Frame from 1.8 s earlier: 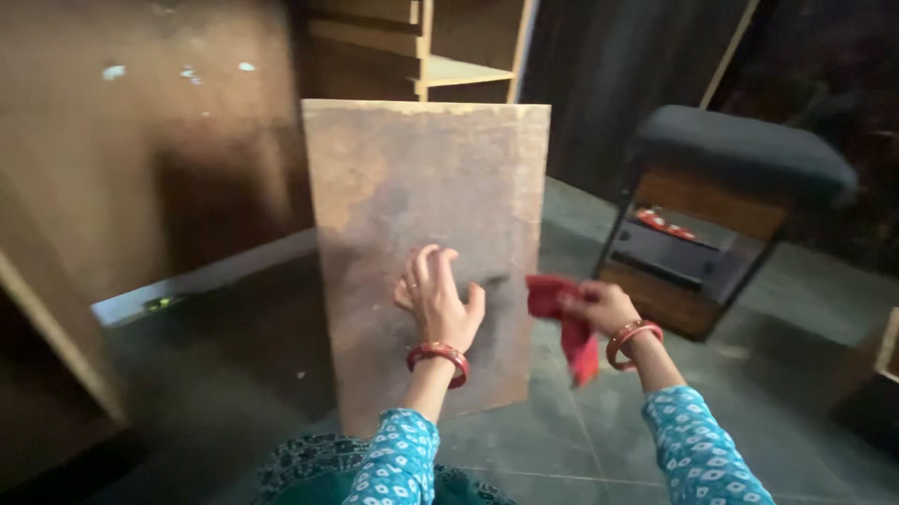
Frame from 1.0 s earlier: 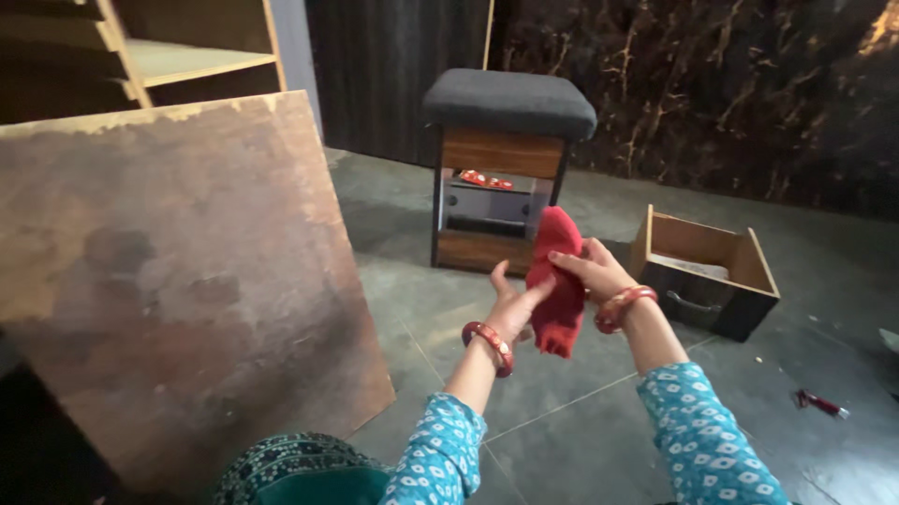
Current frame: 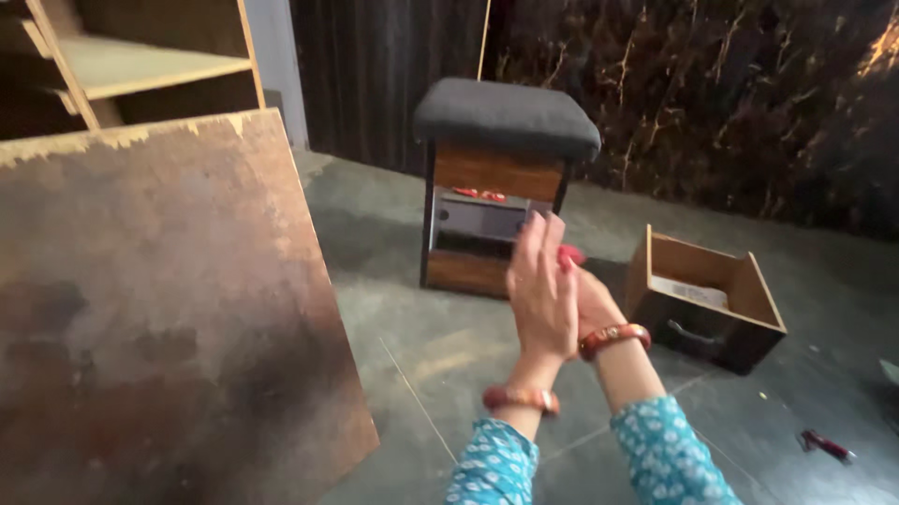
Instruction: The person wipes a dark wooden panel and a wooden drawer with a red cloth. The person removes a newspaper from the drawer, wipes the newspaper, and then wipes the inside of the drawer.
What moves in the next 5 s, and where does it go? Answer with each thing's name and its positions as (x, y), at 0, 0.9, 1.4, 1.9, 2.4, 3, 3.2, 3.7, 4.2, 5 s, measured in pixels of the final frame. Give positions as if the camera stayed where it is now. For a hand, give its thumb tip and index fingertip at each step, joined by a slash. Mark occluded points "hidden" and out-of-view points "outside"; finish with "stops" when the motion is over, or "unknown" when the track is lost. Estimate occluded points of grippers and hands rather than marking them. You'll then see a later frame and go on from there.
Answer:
red cloth: (570, 258) (517, 258) (577, 346) (641, 348) (703, 324) (706, 342) (705, 347) (676, 370) (632, 411) (662, 420)
wooden drawer with metal handle: (698, 302) (698, 302) (698, 302) (698, 302) (698, 302) (703, 294) (699, 304) (673, 326) (621, 354) (577, 379)
left hand: (566, 270)/(547, 227) (511, 262)/(538, 263) (575, 318)/(570, 307) (627, 340)/(629, 332) (671, 337)/(681, 289) (675, 339)/(680, 296) (666, 327)/(672, 316) (646, 344)/(647, 345) (592, 376)/(594, 379) (570, 426)/(557, 412)
right hand: (554, 255)/(534, 255) (576, 266)/(567, 288) (589, 303)/(602, 278) (641, 352)/(652, 339) (718, 342)/(729, 307) (718, 346)/(716, 310) (714, 347)/(709, 325) (694, 375)/(691, 358) (640, 406)/(635, 392) (667, 391)/(651, 373)

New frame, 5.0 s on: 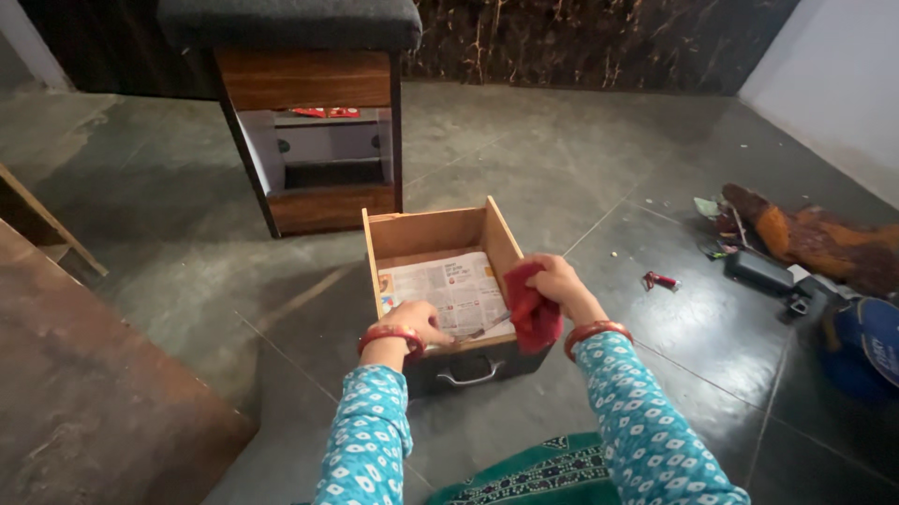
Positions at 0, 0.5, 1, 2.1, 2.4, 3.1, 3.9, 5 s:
red cloth: (531, 309) (511, 345) (514, 350) (569, 293) (593, 268) (758, 331) (756, 338) (648, 321)
folded newspaper: (444, 296) (444, 296) (440, 303) (434, 253) (447, 241) (606, 273) (659, 324) (646, 326)
left hand: (445, 343)/(433, 332) (444, 353)/(448, 344) (441, 364)/(446, 352) (460, 280)/(454, 257) (478, 242)/(480, 237) (587, 287)/(579, 283) (643, 403)/(640, 373) (628, 339)/(617, 307)
right hand: (532, 282)/(517, 268) (503, 347)/(501, 337) (502, 339)/(502, 334) (492, 274)/(500, 273) (521, 264)/(519, 257) (684, 294)/(683, 284) (748, 295)/(774, 293) (641, 344)/(642, 319)

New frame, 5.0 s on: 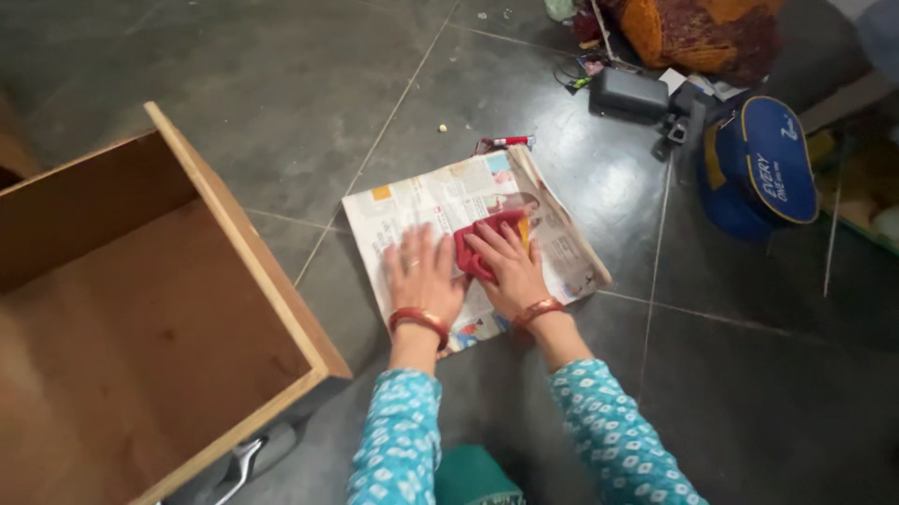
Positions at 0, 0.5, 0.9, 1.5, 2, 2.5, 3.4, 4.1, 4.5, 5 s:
red cloth: (489, 240) (416, 206) (524, 171) (548, 188) (492, 206) (487, 176) (417, 207) (441, 234) (473, 261) (458, 254)
left hand: (468, 273)/(445, 232) (469, 288)/(438, 240) (464, 285)/(434, 238) (470, 283)/(439, 236) (485, 263)/(446, 228) (514, 225)/(515, 194) (450, 232)/(436, 204) (470, 247)/(460, 221) (507, 294)/(500, 257) (484, 257)/(491, 242)
right hand: (487, 273)/(479, 241) (423, 240)/(407, 208) (516, 194)/(510, 166) (528, 203)/(545, 175) (523, 214)/(530, 184) (525, 216)/(527, 190) (539, 229)/(555, 201) (547, 241)/(568, 217) (541, 248)/(551, 222) (537, 250)/(546, 221)

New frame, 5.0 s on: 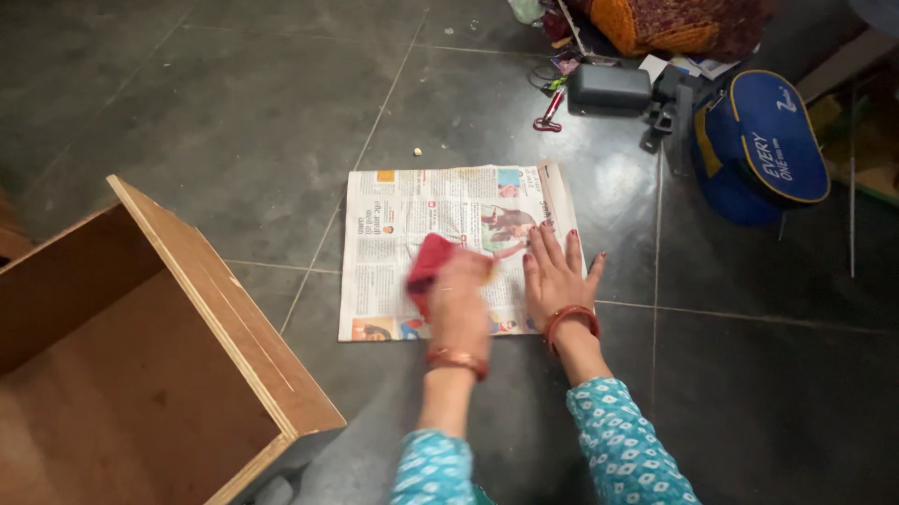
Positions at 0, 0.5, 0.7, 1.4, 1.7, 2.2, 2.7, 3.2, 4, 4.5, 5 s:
red cloth: (442, 272) (432, 239) (493, 232) (394, 254) (418, 146) (520, 245) (483, 281) (470, 285) (403, 269) (439, 280) (462, 275)
folded newspaper: (458, 252) (458, 252) (458, 252) (414, 258) (489, 208) (477, 273) (492, 261) (492, 261) (483, 256) (494, 253) (468, 269)
left hand: (470, 272)/(477, 255) (472, 253)/(466, 219) (516, 274)/(523, 238) (416, 266)/(415, 240) (447, 197)/(454, 144) (515, 286)/(538, 236) (488, 326)/(488, 285) (487, 331)/(489, 290) (411, 289)/(414, 257) (454, 312)/(458, 283) (473, 308)/(485, 281)
right hand: (526, 258)/(534, 225) (530, 262)/(530, 226) (533, 259)/(538, 220) (506, 285)/(493, 267) (519, 230)/(517, 219) (584, 258)/(607, 242) (522, 287)/(552, 255) (520, 298)/(530, 262) (481, 302)/(515, 250) (509, 276)/(524, 243) (514, 303)/(522, 259)

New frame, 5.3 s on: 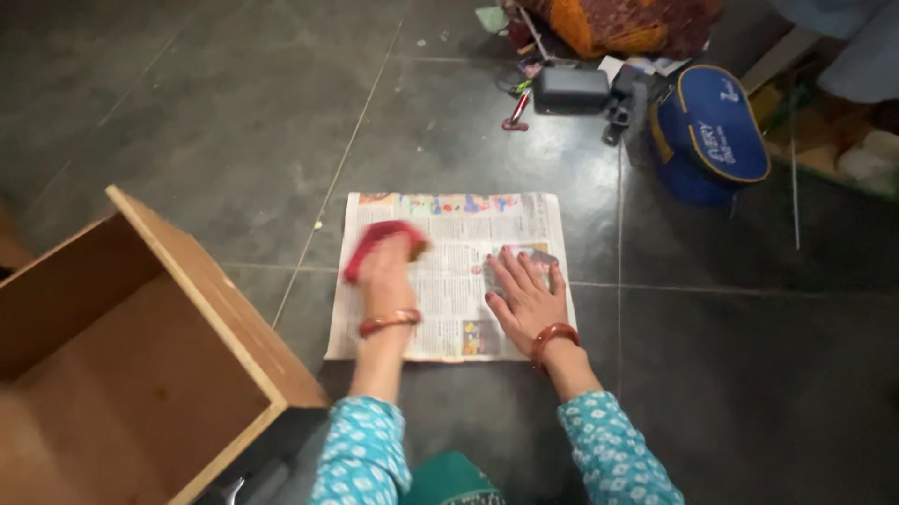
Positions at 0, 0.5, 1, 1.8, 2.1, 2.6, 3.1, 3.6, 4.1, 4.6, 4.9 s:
red cloth: (384, 250) (438, 253) (452, 247) (391, 206) (444, 202) (501, 195) (532, 213) (529, 215) (516, 237) (521, 246) (525, 264)
left hand: (402, 256)/(404, 235) (387, 257)/(363, 252) (395, 240)/(380, 226) (385, 243)/(369, 223) (393, 240)/(372, 209) (477, 245)/(460, 210) (474, 245)/(455, 211) (498, 283)/(482, 243) (496, 290)/(484, 249) (491, 334)/(475, 286) (469, 325)/(465, 288)
right hand: (490, 294)/(494, 256) (433, 297)/(448, 248) (469, 270)/(463, 245) (403, 237)/(393, 204) (452, 221)/(450, 190) (503, 222)/(513, 187) (529, 242)/(544, 207) (521, 251)/(542, 216) (506, 262)/(517, 229) (519, 270)/(521, 239) (522, 296)/(518, 262)

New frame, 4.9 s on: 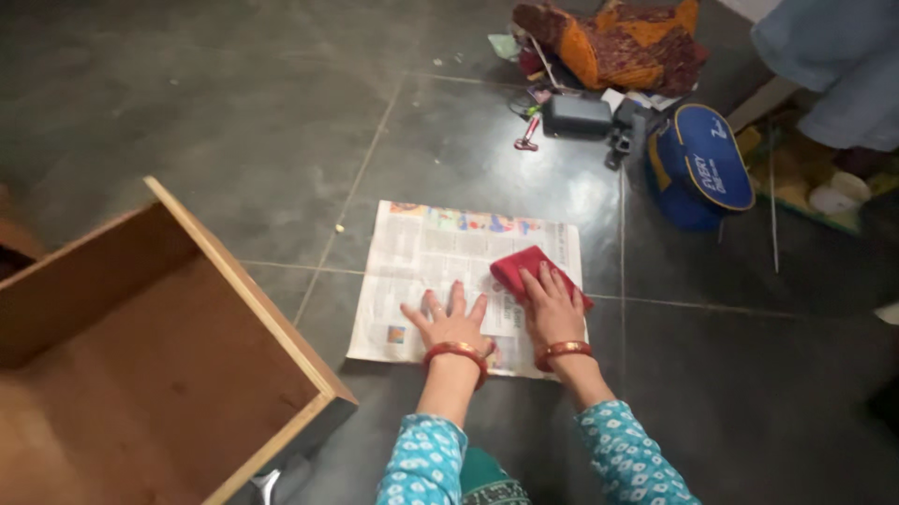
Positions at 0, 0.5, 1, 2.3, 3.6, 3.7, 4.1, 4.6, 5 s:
red cloth: (531, 276) (516, 289) (494, 306) (424, 234) (172, 322) (236, 283) (207, 288) (132, 200) (113, 204)
wooden drawer with metal handle: (155, 358) (155, 358) (155, 358) (155, 358) (245, 356) (246, 352) (245, 354) (243, 364) (227, 367)
folded newspaper: (471, 288) (457, 293) (442, 310) (421, 285) stops
left hand: (479, 334)/(475, 298) (410, 328)/(403, 314) (346, 346)/(352, 302) (364, 316)/(316, 273) (222, 278)/(172, 278) (262, 272)/(229, 248) (266, 283)/(228, 236) (170, 224)/(126, 201) (131, 226)/(124, 211)
right hand: (528, 307)/(525, 274) (494, 319)/(508, 276) (452, 355)/(486, 295) (422, 254)/(437, 237) (200, 202)/(165, 160) (192, 202)/(156, 165) (183, 221)/(167, 208) (179, 209)/(175, 185) (183, 214)/(167, 183)

